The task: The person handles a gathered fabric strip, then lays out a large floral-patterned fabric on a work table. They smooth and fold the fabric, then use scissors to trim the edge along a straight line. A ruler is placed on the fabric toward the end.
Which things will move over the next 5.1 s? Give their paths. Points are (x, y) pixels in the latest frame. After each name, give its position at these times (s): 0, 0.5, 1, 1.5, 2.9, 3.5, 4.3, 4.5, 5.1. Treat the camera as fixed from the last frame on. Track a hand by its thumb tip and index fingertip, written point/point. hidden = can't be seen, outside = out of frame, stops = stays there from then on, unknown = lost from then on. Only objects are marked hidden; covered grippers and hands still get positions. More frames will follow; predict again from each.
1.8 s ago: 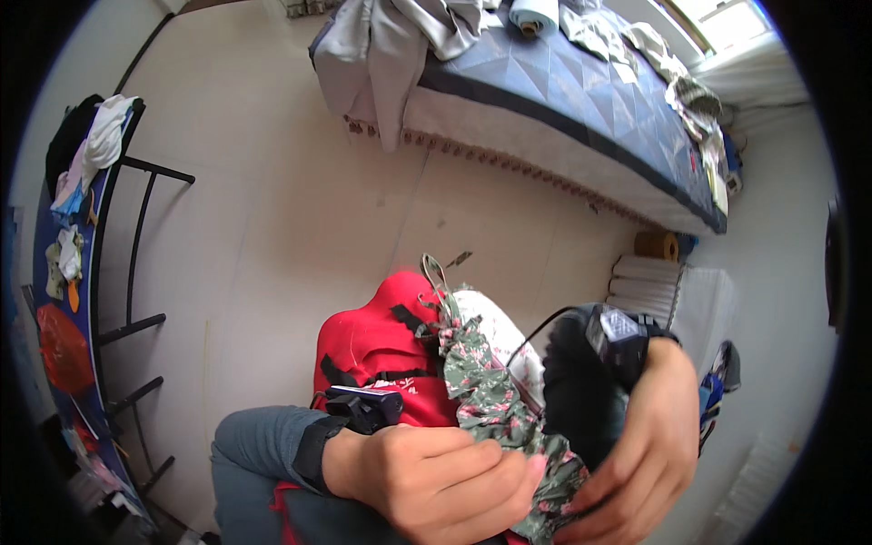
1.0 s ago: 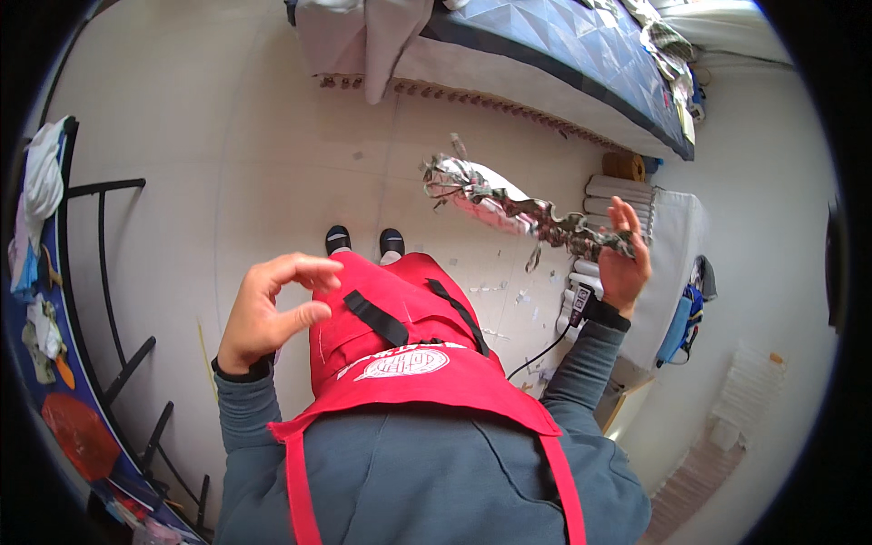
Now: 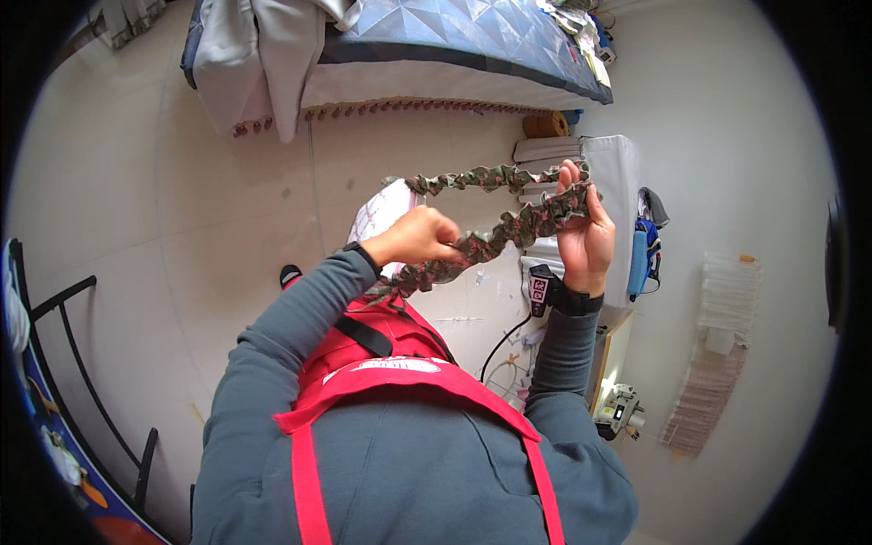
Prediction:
floral shoulder bag with ruffled green strap: (395, 225) (416, 187) (421, 165) (422, 174) (503, 183) (577, 147) (605, 93) (630, 92) (579, 74)
left hand: (454, 260)/(450, 251) (428, 250)/(429, 243) (453, 224)/(458, 223) (519, 238)/(523, 230) (585, 163)/(591, 152) (639, 60)/(631, 79) (658, 37)/(651, 40) (674, 47)/(664, 37) outside
right hand: (596, 187)/(577, 165) (592, 169)/(586, 142) (640, 150)/(625, 121) (613, 162)/(594, 131) (663, 148)/(653, 160) (658, 81)/(649, 88) (632, 92)/(621, 86) (621, 107)/(613, 101) (581, 123)/(576, 123)

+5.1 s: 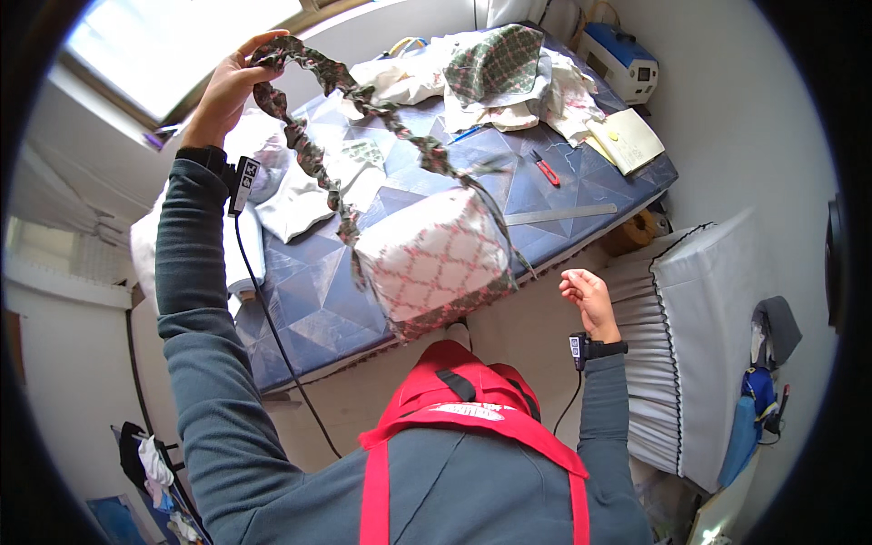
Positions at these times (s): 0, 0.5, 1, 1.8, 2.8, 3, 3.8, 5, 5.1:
floral shoulder bag with ruffled green strap: (431, 256) (406, 193) (407, 202) (368, 218) (368, 221) (366, 224) (370, 223) (356, 223) (356, 222)
left hand: (278, 72)/(285, 39) (280, 66)/(275, 61) (341, 210)/(327, 210) (396, 200)/(368, 179) (352, 251)/(321, 265) (345, 250)/(331, 261) (318, 221)/(335, 237) (329, 215)/(326, 206) (321, 216)/(323, 213)
right hand: (573, 274)/(565, 278) (524, 195)/(519, 201) (485, 174)/(485, 174) (432, 213)/(436, 191) (399, 191)/(414, 169) (384, 199)/(403, 172) (404, 173)/(415, 176) (379, 186)/(379, 175) (381, 175)/(382, 172)

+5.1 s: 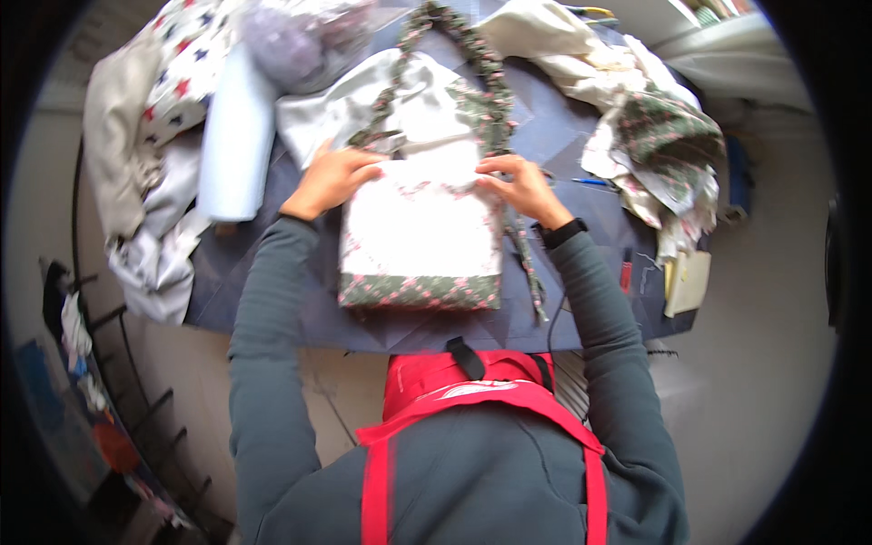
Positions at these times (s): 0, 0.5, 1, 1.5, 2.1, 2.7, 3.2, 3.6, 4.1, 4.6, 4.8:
green floral fabric piece: (668, 136) (670, 129) (721, 199) (683, 182) hidden hidden hidden hidden (700, 218) stops
gray fabric piece: (665, 191) (665, 191) (665, 191) (663, 122) (696, 139) (746, 203) (691, 187) (691, 187) (712, 185) stops
large cream fabric with floral lattice pattern: (548, 41) (548, 41) (548, 41) (548, 41) (548, 41) (548, 41) (571, 64) (590, 43) (553, 57) (529, 74) (538, 77)
cream rose-print fabric piece: (610, 157) (610, 157) (610, 157) (610, 157) (610, 157) (671, 148) (654, 163) stops
left hand: (373, 173)/(377, 163) (336, 175)/(340, 164) (565, 243)/(564, 227) (610, 146)/(584, 123) (702, 233)/(704, 231) (653, 184)/(662, 175) (595, 78)/(592, 69) outside unknown
right hand: (482, 180)/(481, 169) (653, 123)/(687, 145) (743, 211)/(737, 197) (703, 184)/(699, 175) (704, 192)/(700, 179) (750, 226)/(754, 220) (693, 196)/(704, 191) (695, 195)/(711, 193) (670, 179)/(691, 150) (671, 195)/(677, 178) (682, 199)/(688, 183)

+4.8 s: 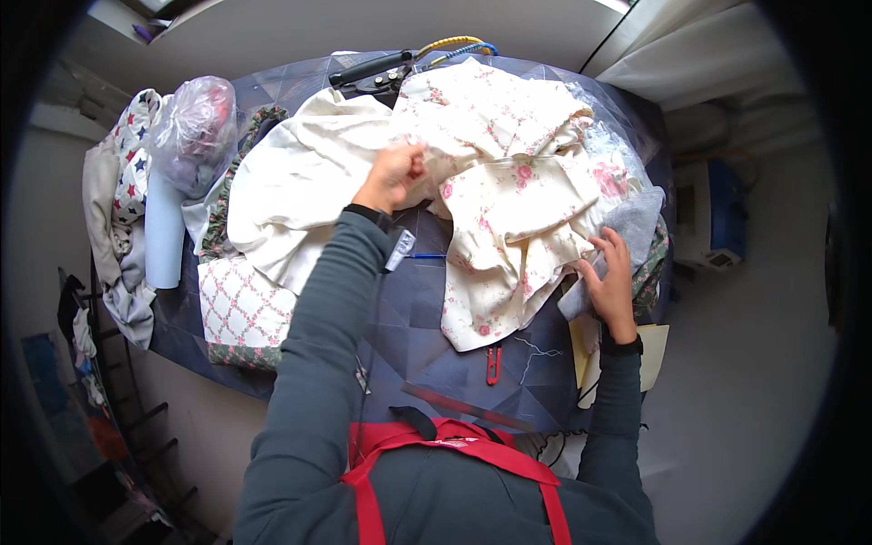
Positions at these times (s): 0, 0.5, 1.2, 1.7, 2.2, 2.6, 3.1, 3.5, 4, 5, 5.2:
large cream fabric with floral lattice pattern: (375, 147) (373, 102) (296, 193) (323, 194) (333, 194) (297, 219) (239, 328) (347, 390) (352, 332) (382, 248) (395, 237)
cream rose-print fabric piece: (515, 225) (515, 225) (510, 244) (742, 223) (624, 196) (610, 197) (607, 251) stops
cream rose-print fabric piece: hidden hidden (537, 239) (537, 239) (537, 239) (539, 215) (520, 222) stops
blue pen: (428, 255) (428, 255) (428, 255) (428, 255) (428, 255) (428, 255) (459, 261) hidden hidden hidden hidden
metal ruler: (467, 407) (467, 407) (467, 407) (467, 407) (467, 407) (467, 407) (467, 407) (467, 407) (448, 392) (514, 360) (545, 359)
left hand: (420, 140)/(422, 146) (102, 97)/(109, 75) (63, 316)/(60, 289) (120, 295)/(125, 277) (162, 315)/(167, 304) (304, 349)/(302, 345) (242, 444)/(236, 420) (524, 483)/(522, 478) (310, 392)/(325, 373) (325, 271)/(323, 252) (350, 264)/(342, 253)
right hand: (584, 263)/(594, 239) (507, 235)/(550, 191) (484, 255)/(498, 244) (803, 256)/(796, 223) (586, 222)/(612, 196) (577, 202)/(600, 179) (474, 263)/(482, 258) (483, 392)/(494, 368) (491, 401)/(495, 389) (557, 370)/(560, 367) (567, 374)/(571, 367)

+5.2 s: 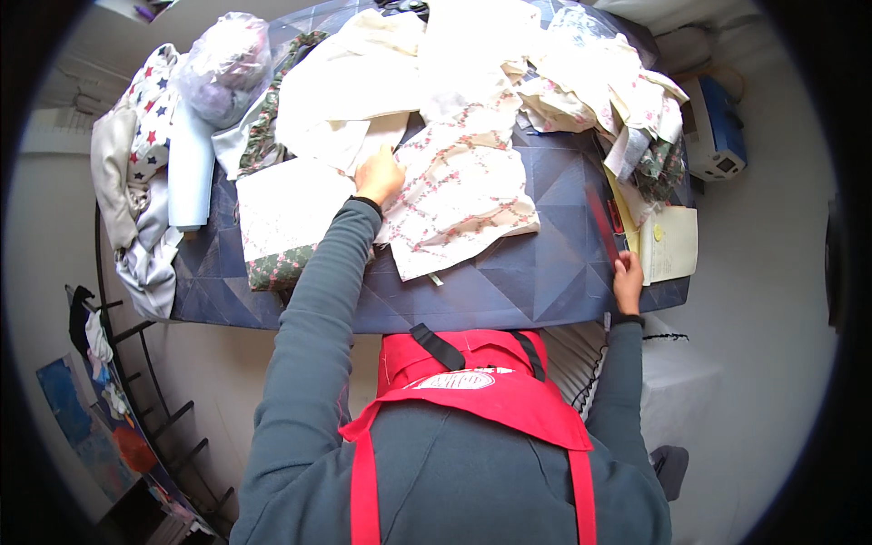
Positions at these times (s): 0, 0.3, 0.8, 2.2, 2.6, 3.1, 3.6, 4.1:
large cream fabric with floral lattice pattern: (443, 136) (445, 123) (537, 108) (475, 183) (478, 183) (522, 172) (593, 103) (527, 194)
metal ruler: (604, 228) (613, 255) stops
left hand: (401, 165)/(391, 158) (427, 126)/(435, 133) (236, 19)/(257, 13) (402, 226)/(393, 219) (388, 205)/(359, 186) (450, 251)/(462, 226) (486, 179)/(494, 181) (436, 112)/(439, 109)
right hand: (618, 261)/(620, 254) (520, 217)/(530, 215) (758, 208)/(761, 178) (586, 216)/(600, 204) (635, 214)/(629, 211) (695, 243)/(670, 231) (676, 283)/(656, 288) (735, 350)/(721, 344)

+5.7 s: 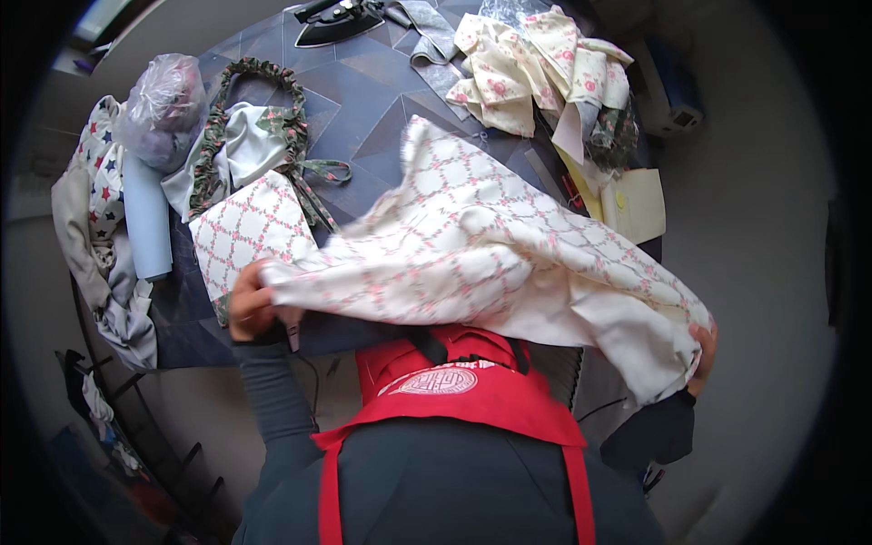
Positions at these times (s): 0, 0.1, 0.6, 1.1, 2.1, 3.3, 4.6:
large cream fabric with floral lattice pattern: (490, 259) (461, 258) (312, 76) (345, 149) (505, 196) (308, 154) (351, 190)
left hand: (287, 285)/(303, 258) (211, 277)/(217, 241) (42, 198)/(40, 175) (217, 236)/(216, 224) (101, 136)/(107, 141) (261, 112)/(274, 106) (237, 135)/(237, 116)
right hand: (702, 325)/(689, 299) (714, 294)/(695, 272) (753, 106)/(710, 114) (747, 206)/(706, 194) (790, 386)/(782, 345) (695, 253)/(682, 247) (618, 169)/(608, 157)

